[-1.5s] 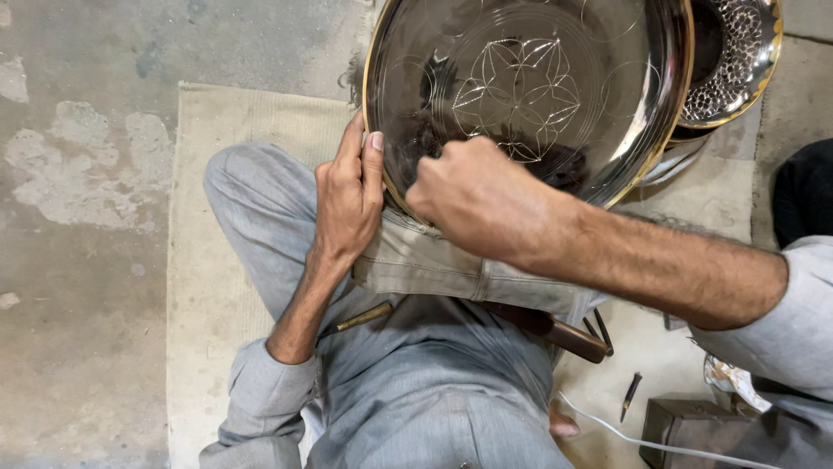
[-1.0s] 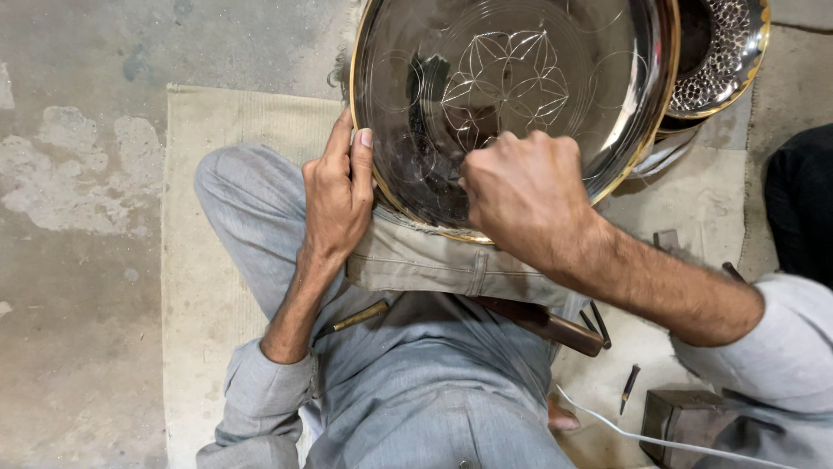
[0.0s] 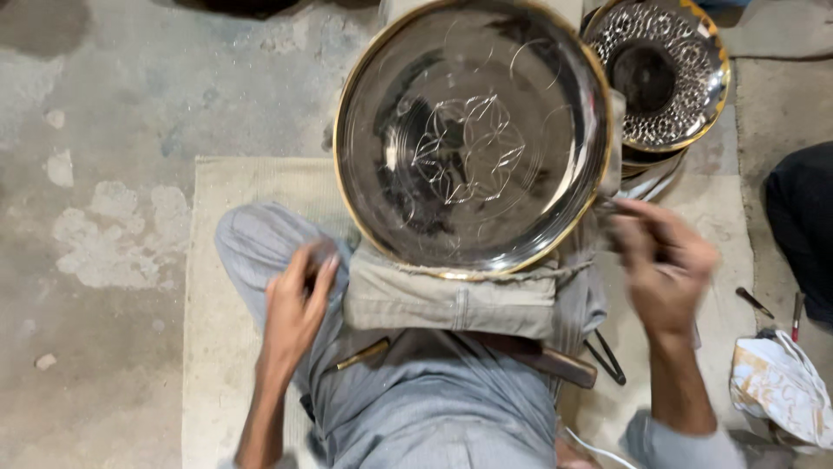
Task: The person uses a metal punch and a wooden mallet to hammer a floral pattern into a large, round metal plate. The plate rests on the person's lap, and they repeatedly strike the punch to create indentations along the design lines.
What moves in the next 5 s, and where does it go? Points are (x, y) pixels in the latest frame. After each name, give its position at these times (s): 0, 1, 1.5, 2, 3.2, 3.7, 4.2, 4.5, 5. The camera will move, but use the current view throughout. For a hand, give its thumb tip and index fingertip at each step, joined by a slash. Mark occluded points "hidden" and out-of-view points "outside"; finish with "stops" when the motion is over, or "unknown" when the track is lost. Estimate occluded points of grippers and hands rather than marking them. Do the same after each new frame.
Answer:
brass-coloured metal punch: (361, 354) (265, 330) (279, 246) (335, 227) (199, 242) (225, 220) (368, 188) (434, 169) (417, 165)
black metal divider compass: (622, 212) (618, 266) (638, 300) stops
left hand: (332, 264)/(325, 253) (272, 325)/(271, 319) (298, 234)/(305, 221) (351, 219)/(352, 224) (207, 214)/(205, 201) (237, 213)/(224, 195) (381, 204)/(360, 157) (436, 204)/(422, 147) (422, 200)/(399, 142)
right hand: (618, 215)/(619, 201) (577, 257)/(581, 227) (612, 220)/(582, 220) (558, 198)/(555, 217) (553, 238)/(545, 241) (545, 229)/(540, 237) (582, 241)/(581, 236) (597, 299)/(598, 296) (588, 239)/(576, 232)

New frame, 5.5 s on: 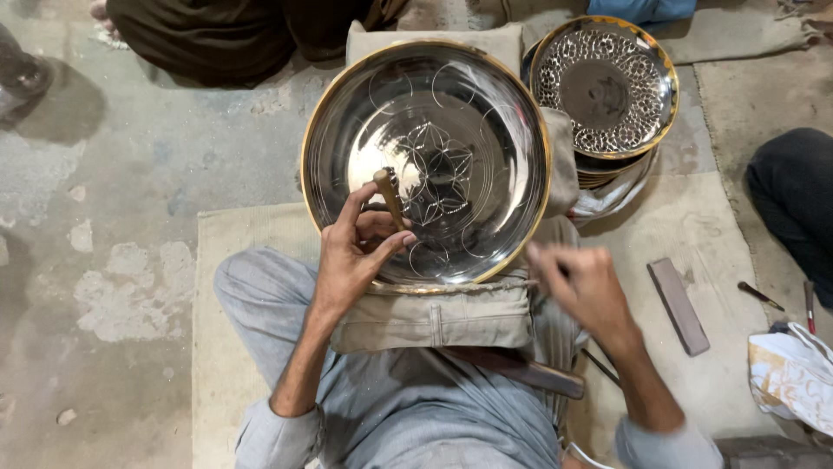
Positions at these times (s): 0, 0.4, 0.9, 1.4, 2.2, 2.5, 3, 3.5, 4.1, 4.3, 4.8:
brass-coloured metal punch: (391, 199) (420, 207) (444, 216) (466, 228) (456, 219) (425, 219) (415, 219) (437, 218) (442, 199) (443, 203) (477, 226)
long flat wooden mallet: (521, 370) (494, 360) (538, 375) (569, 231) (564, 206) (551, 200) (520, 180) (528, 187) (616, 255) (670, 268) (595, 236)
left hand: (408, 235)/(383, 180) (430, 242)/(412, 185) (438, 246)/(443, 198) (447, 253)/(469, 212) (443, 248)/(451, 205) (432, 245)/(420, 206) (433, 242)/(411, 204) (439, 246)/(435, 206) (440, 231)/(446, 185) (436, 236)/(441, 193) (449, 250)/(479, 214)
right hand: (536, 252)/(536, 274) (493, 378)/(494, 355) (576, 387)/(543, 351) (588, 285)/(591, 221) (584, 266)/(576, 203) (574, 234)/(545, 174) (552, 218)/(514, 142) (573, 234)/(544, 178) (595, 281)/(617, 230) (572, 286)/(593, 265) (578, 283)/(611, 240)

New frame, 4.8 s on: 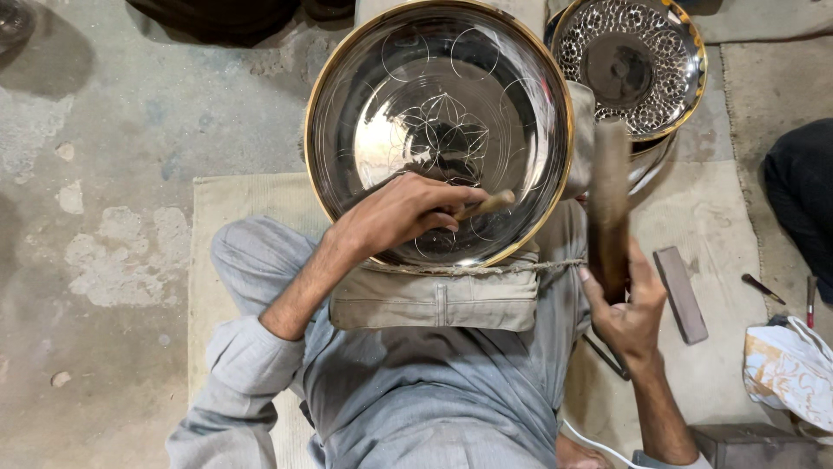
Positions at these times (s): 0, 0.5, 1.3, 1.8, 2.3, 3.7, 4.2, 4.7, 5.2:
brass-coloured metal punch: (485, 206) (491, 215) (493, 220) (463, 192) (426, 190) (410, 198) (410, 203) (413, 197) (440, 189)
long flat wooden mallet: (608, 221) (566, 239) (587, 252) (612, 165) (538, 133) (590, 163) (558, 153) (561, 147) (564, 152)
left hand: (455, 229)/(488, 193) (459, 230)/(498, 200) (461, 226)/(491, 204) (444, 221)/(459, 176) (436, 216)/(423, 177) (433, 213)/(412, 192) (437, 214)/(407, 187) (439, 216)/(407, 181) (446, 217)/(435, 176)
right hand: (584, 269)/(622, 227) (574, 287)/(593, 236) (572, 272)/(607, 230) (598, 226)/(618, 160) (575, 176)/(554, 111) (580, 201)/(542, 135) (548, 166)/(502, 125) (542, 169)/(504, 124) (577, 183)/(558, 120)

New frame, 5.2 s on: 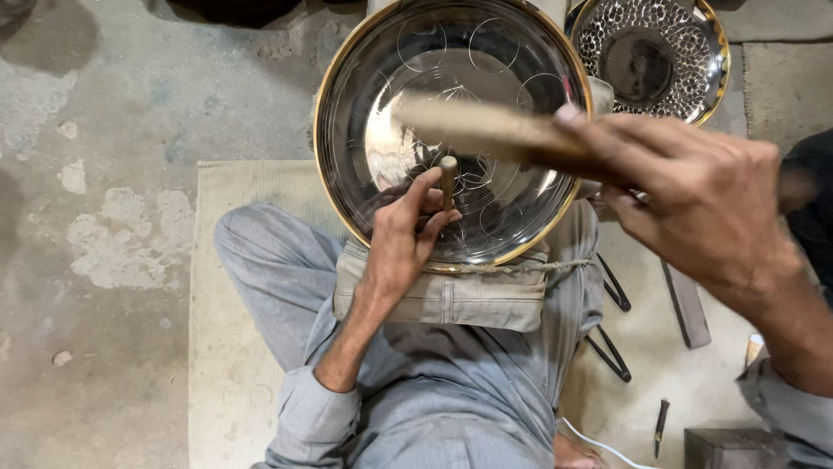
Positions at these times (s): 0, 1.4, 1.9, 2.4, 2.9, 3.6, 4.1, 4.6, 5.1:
brass-coloured metal punch: (448, 184) (485, 199) (461, 194) (477, 202) (479, 204) (454, 193) (412, 200) (416, 200) (427, 195)
long flat wooden mallet: (579, 151) (593, 210) (602, 222) (607, 205) (614, 198) (581, 152) (563, 131) (551, 136) (606, 162)
left hand: (453, 212)/(443, 170) (461, 229)/(486, 183) (450, 227)/(461, 183) (456, 230)/(479, 184) (454, 233)/(479, 185) (448, 231)/(450, 180) (432, 225)/(408, 185) (443, 227)/(408, 192) (439, 223)/(421, 179)
right hand: (590, 184)/(575, 118) (611, 250)/(626, 191) (617, 264)/(620, 198) (618, 250)/(634, 183) (602, 254)/(626, 192) (596, 206)/(600, 135) (565, 150)/(532, 99) (560, 174)/(527, 109) (587, 202)/(553, 137)

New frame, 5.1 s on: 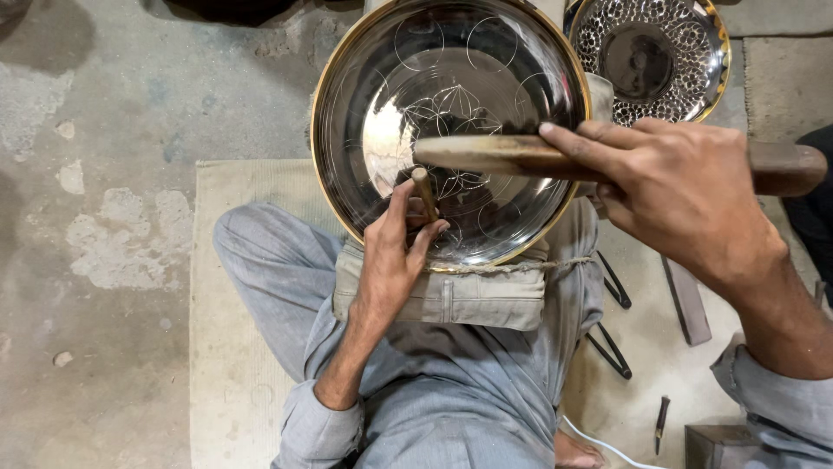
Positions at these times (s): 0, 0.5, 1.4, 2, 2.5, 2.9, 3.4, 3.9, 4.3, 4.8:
brass-coloured metal punch: (426, 194) (424, 194) (469, 199) (494, 224) (499, 232) (423, 166) (500, 200) (518, 238) (519, 244) (512, 260)
long flat wooden mallet: (605, 159) (594, 151) (608, 167) (579, 249) (574, 261) (581, 174) (627, 159) (598, 241) (591, 261) (574, 292)
left hand: (438, 222)/(420, 178) (444, 222)/(422, 181) (460, 235)/(467, 183) (450, 251)/(497, 210) (466, 238)/(505, 216) (427, 209)/(422, 146) (477, 228)/(504, 185) (483, 241)/(523, 224) (482, 245)/(524, 230) (480, 238)/(517, 244)
right hand: (586, 200)/(552, 135) (574, 187)/(543, 122) (610, 227)/(620, 163) (596, 286)/(616, 237) (583, 288)/(607, 247) (550, 220)/(574, 190) (574, 204)/(598, 177) (574, 274)/(603, 256) (575, 281)/(599, 265) (576, 288)/(599, 272)

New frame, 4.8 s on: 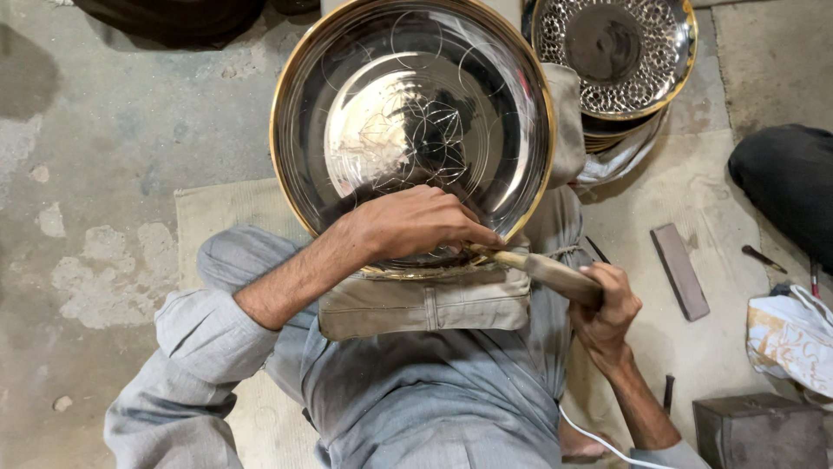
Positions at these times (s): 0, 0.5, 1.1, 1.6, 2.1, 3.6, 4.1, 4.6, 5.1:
brass-coloured metal punch: (500, 257) (499, 234) (496, 246) (493, 225) (478, 207) (407, 198) (419, 196) (471, 201) (481, 208)
long flat wooden mallet: (566, 281) (601, 281) (563, 262) (590, 249) (596, 191) (536, 147) (577, 162) (586, 203) (614, 210)
left hand: (465, 238)/(503, 240) (459, 230)/(499, 222) (460, 228)/(505, 226) (451, 233)/(493, 210) (443, 231)/(471, 190) (430, 222)/(405, 193) (435, 222)/(414, 184) (456, 233)/(468, 185) (452, 238)/(479, 194)
right hand: (568, 278)/(589, 260) (575, 267)/(591, 250) (570, 272)/(589, 247) (580, 261)/(596, 240) (595, 236)/(622, 176) (542, 177)/(501, 115) (572, 186)/(537, 121) (609, 240)/(591, 176) (609, 253)/(609, 189)

